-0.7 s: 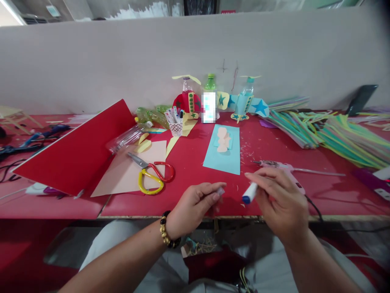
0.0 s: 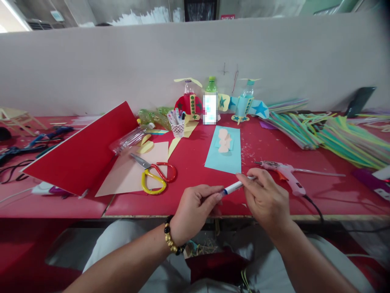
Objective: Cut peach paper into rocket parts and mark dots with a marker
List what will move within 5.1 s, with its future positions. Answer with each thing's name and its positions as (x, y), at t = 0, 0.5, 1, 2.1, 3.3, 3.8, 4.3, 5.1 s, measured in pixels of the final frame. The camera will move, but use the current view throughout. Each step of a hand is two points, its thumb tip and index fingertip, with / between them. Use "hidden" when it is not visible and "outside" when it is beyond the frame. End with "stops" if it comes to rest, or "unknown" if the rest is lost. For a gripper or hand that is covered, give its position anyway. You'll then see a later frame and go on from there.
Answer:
white marker with blue end: (236, 186) (230, 187) (240, 190) (255, 200) (261, 200) (263, 199) (266, 198) (279, 227)
rectangular peach paper strip: (224, 147) (224, 147) (224, 147) (224, 147) (225, 149) (219, 156) stops
left hand: (223, 195)/(228, 192) (219, 190)/(224, 185) (222, 192)/(228, 181) (229, 158)/(222, 152) (227, 160)/(224, 159) (226, 143)/(218, 145) (235, 166)/(229, 178) (215, 167)/(212, 172)
right hand: (247, 180)/(237, 175) (239, 184)/(232, 178) (247, 183)/(236, 178) (241, 193)/(239, 193) (245, 191)/(244, 192) (244, 190)/(244, 190) (246, 190)/(245, 180) (257, 214)/(249, 212)

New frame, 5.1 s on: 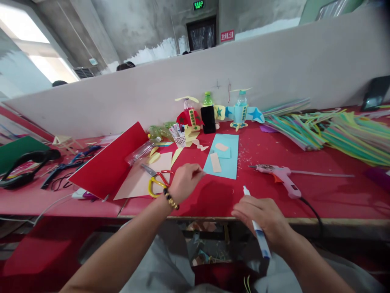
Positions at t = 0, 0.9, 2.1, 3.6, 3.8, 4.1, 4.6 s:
white marker with blue end: (257, 224) (260, 195) (234, 197) (265, 204) (254, 188) (248, 191) (246, 193)
rectangular peach paper strip: (215, 163) (219, 170) (202, 191) (202, 191) (205, 191) (209, 194) (208, 194)
left hand: (206, 172)/(204, 177) (212, 161)/(212, 169) (197, 255)/(201, 265) (205, 221)/(209, 207) (219, 227)/(217, 200) (225, 233)/(222, 204) (221, 224)/(222, 200)
right hand: (238, 212)/(231, 211) (242, 189)/(244, 176) (220, 193)/(218, 192) (258, 196)/(243, 192) (235, 184)/(234, 184) (228, 189)/(229, 191) (228, 190)/(228, 193)

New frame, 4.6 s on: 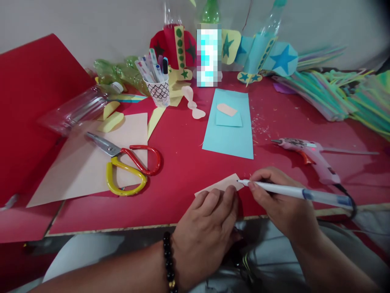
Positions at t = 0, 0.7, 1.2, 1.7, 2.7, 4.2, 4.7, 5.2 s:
white marker with blue end: (294, 192) (290, 192) (290, 191) (307, 189) (286, 182) stops
right hand: (252, 181)/(252, 185) (249, 182)/(249, 186) (249, 181)/(249, 185) (259, 177)/(257, 179) (249, 178)/(250, 185) stops

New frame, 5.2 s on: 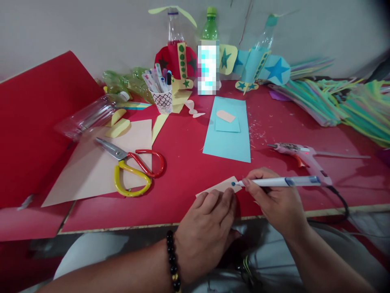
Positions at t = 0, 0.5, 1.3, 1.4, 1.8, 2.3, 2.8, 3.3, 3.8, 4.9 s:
white marker with blue end: (279, 182) (279, 182) (279, 183) (277, 183) (279, 183) (278, 184) (295, 186) (278, 192) (274, 191) (274, 191)
right hand: (246, 179)/(247, 186) (245, 179)/(246, 186) (246, 180)/(247, 187) (245, 180)/(246, 187) (245, 180)/(246, 186) (245, 181)/(246, 187) (258, 179)/(257, 178) (244, 185)/(245, 190) (242, 185)/(243, 191) (241, 186)/(242, 190)

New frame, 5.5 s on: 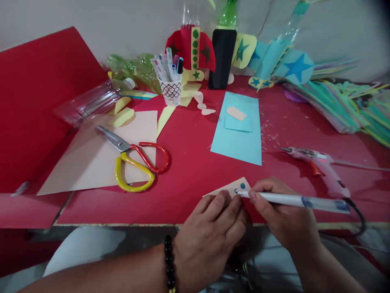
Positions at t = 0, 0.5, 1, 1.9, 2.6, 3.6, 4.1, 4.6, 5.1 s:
white marker with blue end: (292, 200) (292, 200) (299, 200) (293, 199) (293, 199) (292, 197) (292, 198) (305, 198) (303, 205)
left hand: (239, 236)/(247, 210) (241, 237)/(247, 211) (245, 236)/(249, 210) (245, 237)/(252, 212) (247, 239)/(253, 212) (246, 237)/(252, 212) (246, 237)/(251, 211) (247, 238)/(252, 212) (243, 245)/(246, 212)
right hand: (252, 190)/(253, 195) (253, 190)/(253, 194) (259, 189)/(257, 191) (253, 189)/(252, 194) (253, 189)/(253, 194) (253, 188)/(252, 193) (253, 189)/(252, 193) (262, 186)/(261, 188) (260, 190)/(259, 185)

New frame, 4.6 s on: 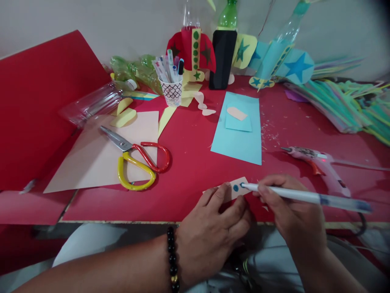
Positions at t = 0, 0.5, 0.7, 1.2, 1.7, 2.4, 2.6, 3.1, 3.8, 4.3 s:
white marker with blue end: (303, 196) (301, 203) (312, 209) (282, 202) stops
left hand: (246, 236)/(251, 210) (242, 242)/(246, 210) (236, 244)/(243, 214) (238, 244)/(242, 213) stops
right hand: (262, 185)/(260, 187) (260, 188)/(259, 184) (262, 191)/(261, 187) (245, 191)/(244, 194) stops

